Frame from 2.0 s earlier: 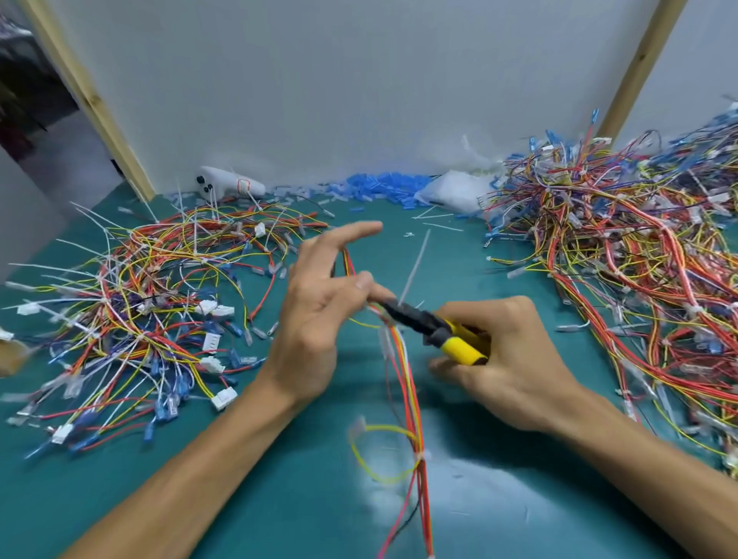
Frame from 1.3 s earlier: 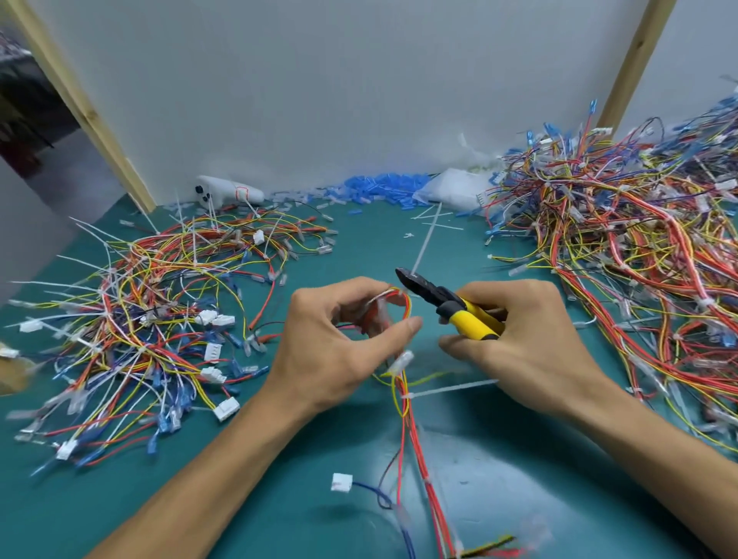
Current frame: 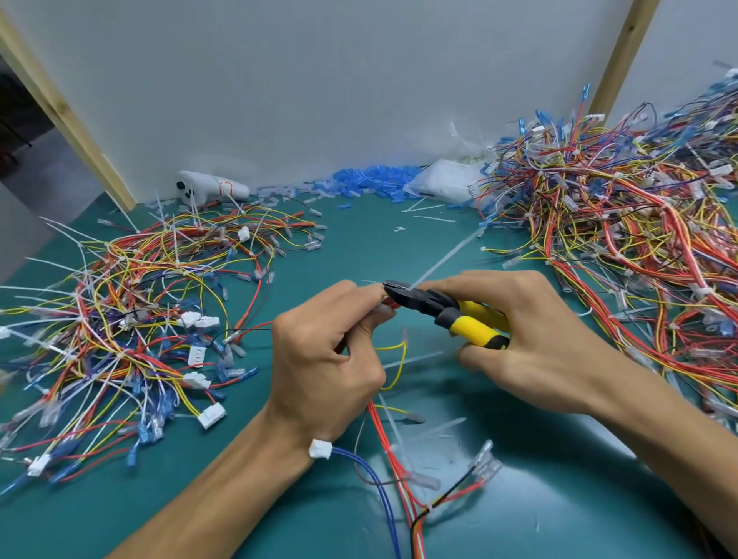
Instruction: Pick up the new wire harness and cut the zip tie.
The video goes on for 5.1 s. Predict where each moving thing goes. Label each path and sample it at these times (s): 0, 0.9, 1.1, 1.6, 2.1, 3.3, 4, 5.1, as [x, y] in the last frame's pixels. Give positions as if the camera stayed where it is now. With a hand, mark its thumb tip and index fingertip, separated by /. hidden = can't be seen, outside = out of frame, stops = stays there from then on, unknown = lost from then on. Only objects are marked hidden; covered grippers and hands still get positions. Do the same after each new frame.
yellow-handled cutting pliers: [450, 313] [451, 323] [455, 315] [448, 320] [449, 318] [450, 327] [454, 329] [450, 324]
multicolored wire harness: [370, 401] [372, 407] [373, 397] [375, 412] [377, 415] [372, 420] [368, 421] [365, 414]
left hand: [362, 302]/[384, 300] [373, 305]/[387, 307] [398, 302]/[409, 323] [377, 307]/[385, 324] [373, 307]/[381, 328] [388, 302]/[392, 332] [395, 307]/[384, 337] [388, 305]/[392, 331]
right hand: [467, 350]/[413, 308] [464, 341]/[477, 346] [463, 326]/[478, 329] [466, 347]/[464, 326] [470, 346]/[465, 325] [471, 353]/[467, 344] [479, 360]/[472, 338] [474, 350]/[472, 332]

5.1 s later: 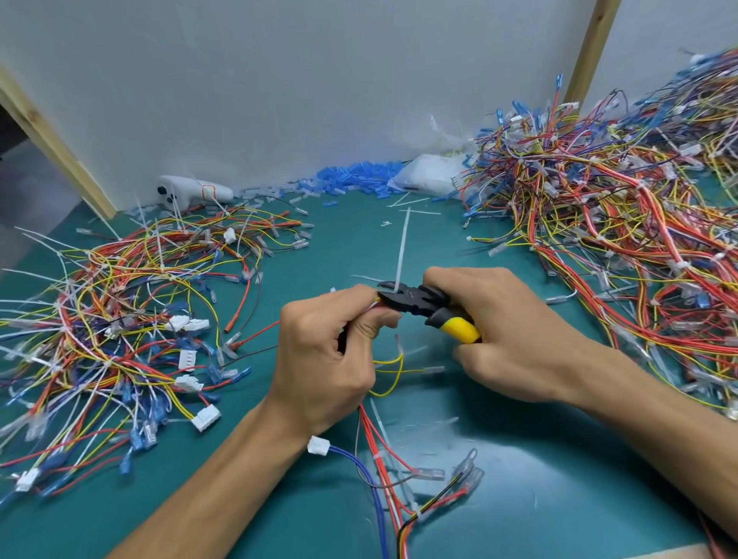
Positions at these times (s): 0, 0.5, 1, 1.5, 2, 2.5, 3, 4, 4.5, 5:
yellow-handled cutting pliers: [441, 311] [446, 312] [453, 289] [446, 298] [440, 325] [439, 349] [446, 299] [456, 285] [466, 275] [447, 306]
multicolored wire harness: [361, 405] [363, 406] [359, 400] [363, 387] [364, 384] [364, 385] [430, 377] [436, 362] [448, 362] [441, 385]
left hand: [379, 296]/[384, 322] [382, 298]/[385, 325] [370, 286]/[380, 319] [353, 267]/[380, 296] [344, 262]/[372, 288] [342, 262]/[369, 288] [384, 284]/[376, 310] [368, 302]/[370, 231] [313, 269]/[340, 230] [338, 287]/[370, 256]
right hand: [465, 335]/[462, 317] [460, 327]/[469, 320] [458, 313]/[479, 301] [458, 327]/[469, 314] [471, 349]/[467, 331] [469, 356]/[456, 341] [449, 316]/[469, 313] [464, 316]/[469, 308] [477, 309]/[480, 300] [450, 320]/[469, 320]

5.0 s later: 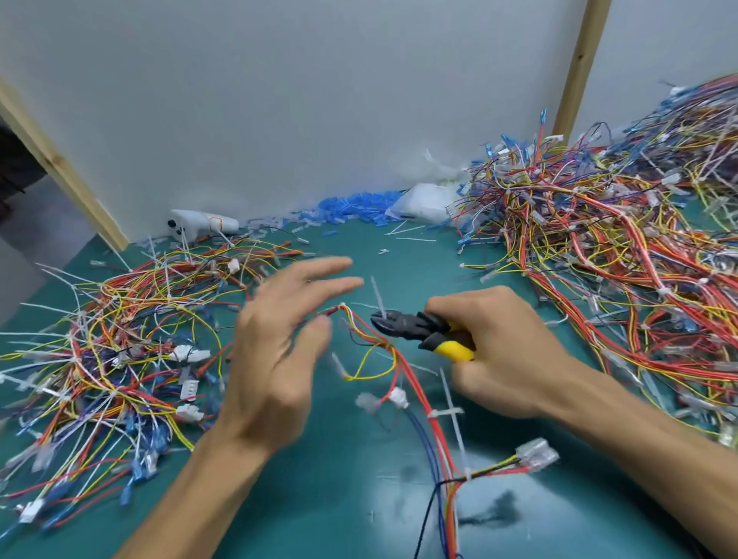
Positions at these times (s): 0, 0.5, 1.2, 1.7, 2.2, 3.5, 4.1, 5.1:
yellow-handled cutting pliers: [436, 334] [443, 313] [442, 313] [445, 337] [444, 335] [437, 346] [423, 338] [426, 308]
multicolored wire harness: [430, 413] [397, 406] [363, 424] [361, 434] [366, 443] [357, 446] [355, 442] [327, 413]
left hand: [329, 318]/[361, 288] [399, 337]/[382, 350] [390, 327]/[365, 361] [390, 332]/[375, 358] [393, 332]/[383, 353] [380, 339]/[377, 351] [376, 330]/[369, 352] [309, 290]/[316, 333]
right hand: [440, 348]/[457, 348] [441, 331]/[462, 329] [448, 348]/[452, 340] [465, 364]/[461, 355] [465, 367]/[458, 351] [463, 368]/[467, 354] [435, 372]/[429, 340] [412, 336]/[437, 302]

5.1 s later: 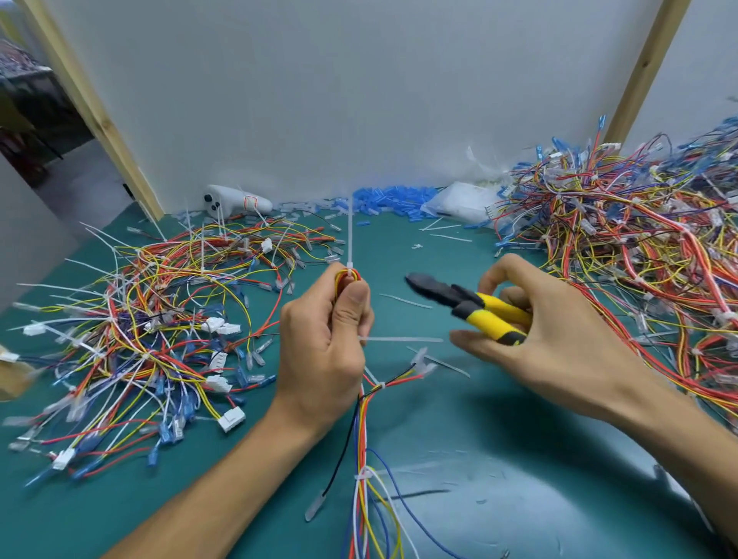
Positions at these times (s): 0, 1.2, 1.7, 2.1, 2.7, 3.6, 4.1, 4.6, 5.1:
yellow-handled cutting pliers: [470, 305] [465, 326] [468, 330] [467, 330] stops
multicolored wire harness: [362, 400] [380, 433] stops
left hand: [355, 274]/[356, 318] [404, 320]/[403, 338] [405, 324]/[405, 345] [405, 325]/[405, 344] [404, 324]/[403, 347] [406, 324]/[406, 344] [410, 328]/[415, 343] [407, 325]/[404, 348] [407, 324]/[404, 343]
right hand: [455, 333]/[481, 301] [478, 352]/[481, 339] [483, 369]/[485, 350] [480, 362]/[496, 344] [482, 369]/[511, 350] [478, 366]/[501, 347] [482, 371]/[506, 348] [474, 373]/[500, 350] [477, 379]/[505, 355]

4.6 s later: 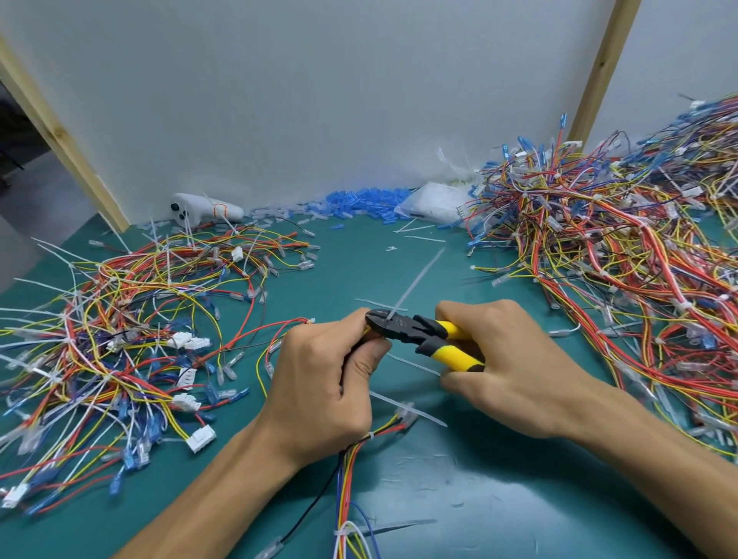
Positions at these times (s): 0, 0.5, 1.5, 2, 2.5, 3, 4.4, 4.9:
right hand: [447, 376]/[471, 351] [450, 381]/[476, 356] [453, 370]/[464, 353] [453, 374]/[477, 354] [452, 376]/[480, 357] [463, 382]/[483, 362] [462, 372]/[479, 362] [463, 379]/[480, 367]

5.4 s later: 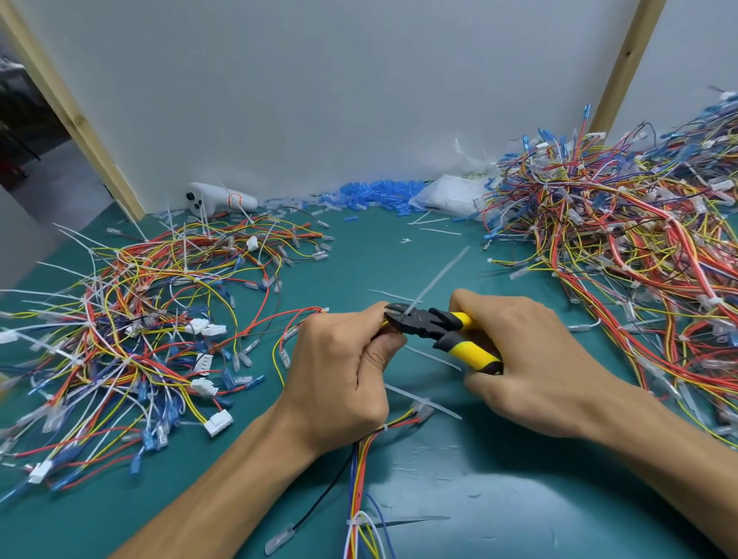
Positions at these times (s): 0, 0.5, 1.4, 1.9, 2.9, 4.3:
yellow-handled cutting pliers: [451, 331] [450, 344] [447, 345] [449, 348] [474, 331] [458, 323]
multicolored wire harness: [363, 440] [360, 446] [363, 445] [363, 449] [355, 423] [399, 399]
left hand: [392, 323]/[398, 351] [392, 331]/[392, 355] [389, 329]/[392, 350] [392, 332]/[395, 359] [375, 295]/[363, 343] [422, 337]/[392, 301]
right hand: [478, 376]/[480, 341] [479, 372]/[494, 358] [469, 376]/[467, 362] [466, 372]/[489, 362] [529, 396]/[440, 403] [485, 361]/[504, 346]

